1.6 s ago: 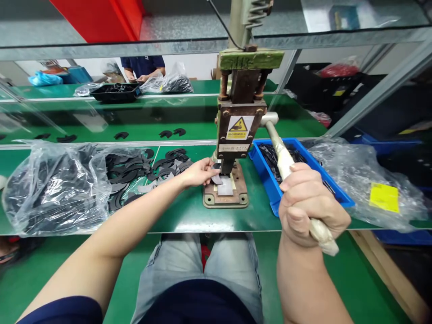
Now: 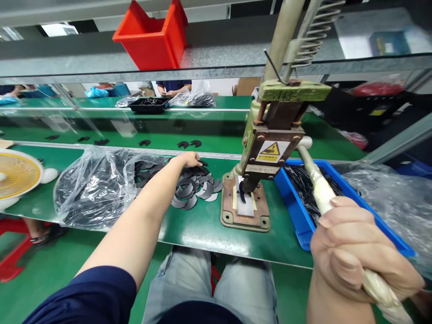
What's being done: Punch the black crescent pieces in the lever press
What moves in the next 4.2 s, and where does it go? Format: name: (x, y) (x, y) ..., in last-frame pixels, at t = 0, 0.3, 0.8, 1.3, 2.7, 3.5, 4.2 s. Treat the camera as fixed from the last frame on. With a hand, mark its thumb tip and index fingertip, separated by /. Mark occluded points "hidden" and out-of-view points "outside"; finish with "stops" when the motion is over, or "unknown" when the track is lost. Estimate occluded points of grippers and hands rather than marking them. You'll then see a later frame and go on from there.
tape-wrapped press lever: (324, 195) (328, 198) (325, 200) (320, 199) hidden outside outside
black crescent piece: (242, 192) (242, 192) (242, 192) (242, 192) (242, 192) (254, 230) (243, 221)
black crescent piece: (202, 164) (199, 159) (233, 194) (232, 192) (229, 195) (222, 234) (227, 224)
left hand: (201, 166)/(199, 162) (204, 161)/(194, 163) (241, 190)/(232, 192) (237, 187)/(229, 190) (235, 189)/(223, 193) (230, 232)/(222, 235) (227, 235)/(212, 246)

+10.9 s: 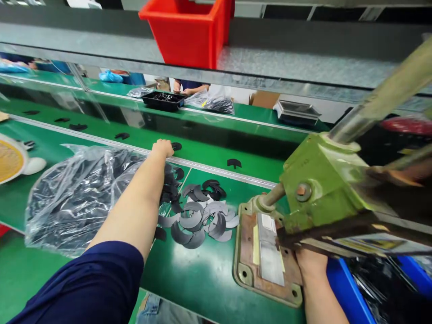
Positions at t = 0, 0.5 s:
black crescent assembly: (175, 146) (198, 145)
left hand: (175, 153)/(170, 147) (194, 149)/(195, 150)

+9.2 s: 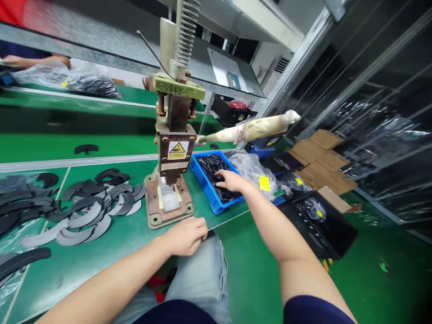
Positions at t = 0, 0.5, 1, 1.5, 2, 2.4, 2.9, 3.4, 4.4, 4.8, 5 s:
tape-wrapped press lever: (251, 131) (251, 131) (251, 131) (251, 131) (251, 131) (251, 131) (251, 131) (240, 130) (213, 177) stops
narrow black plastic strip: hidden hidden (221, 178) (159, 252) (166, 253) (166, 255) (155, 208) (167, 185) hidden hidden hidden
left hand: (199, 238)/(204, 240) (198, 238)/(202, 237) (194, 232)/(196, 231) (152, 263)/(152, 248) (161, 266)/(159, 253) (162, 254)/(161, 246) (155, 210)/(152, 207) (162, 190)/(169, 190) (128, 181)/(135, 178) (120, 193)/(122, 179) (123, 191)/(127, 180)
right hand: (217, 184)/(216, 176) (214, 181)/(217, 177) (218, 180)/(217, 175) (170, 252)/(169, 236) (175, 253)/(175, 239) (174, 254)/(173, 241) (207, 207)/(220, 186) (294, 114)/(251, 135) (220, 208)/(222, 215) stops

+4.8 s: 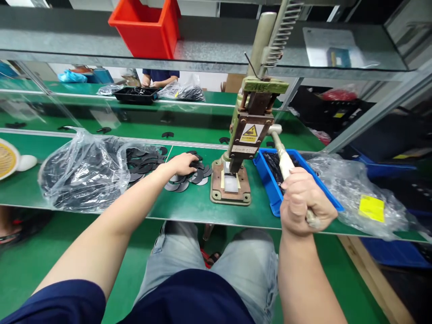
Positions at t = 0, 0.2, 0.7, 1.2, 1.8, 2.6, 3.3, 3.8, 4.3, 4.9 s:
black crescent piece: (196, 164) (199, 163) (209, 166) (226, 175) (226, 174) stops
black crescent piece: hidden hidden hidden hidden hidden (201, 175) (208, 177) (222, 174) stops
left hand: (195, 170)/(198, 161) (197, 170)/(200, 163) (212, 161)/(207, 163) (232, 173)/(225, 172) (233, 174)/(229, 173) (199, 183)/(195, 180) (211, 180)/(204, 181) (227, 171)/(219, 174) stops
right hand: (294, 196)/(292, 208) (293, 195)/(293, 208) (294, 196)/(292, 208) (294, 197)/(293, 208) (296, 196)/(294, 208) (292, 196)/(294, 208) (291, 196)/(293, 208) (292, 196)/(293, 207) (294, 195)/(294, 207) (309, 184)/(306, 198)

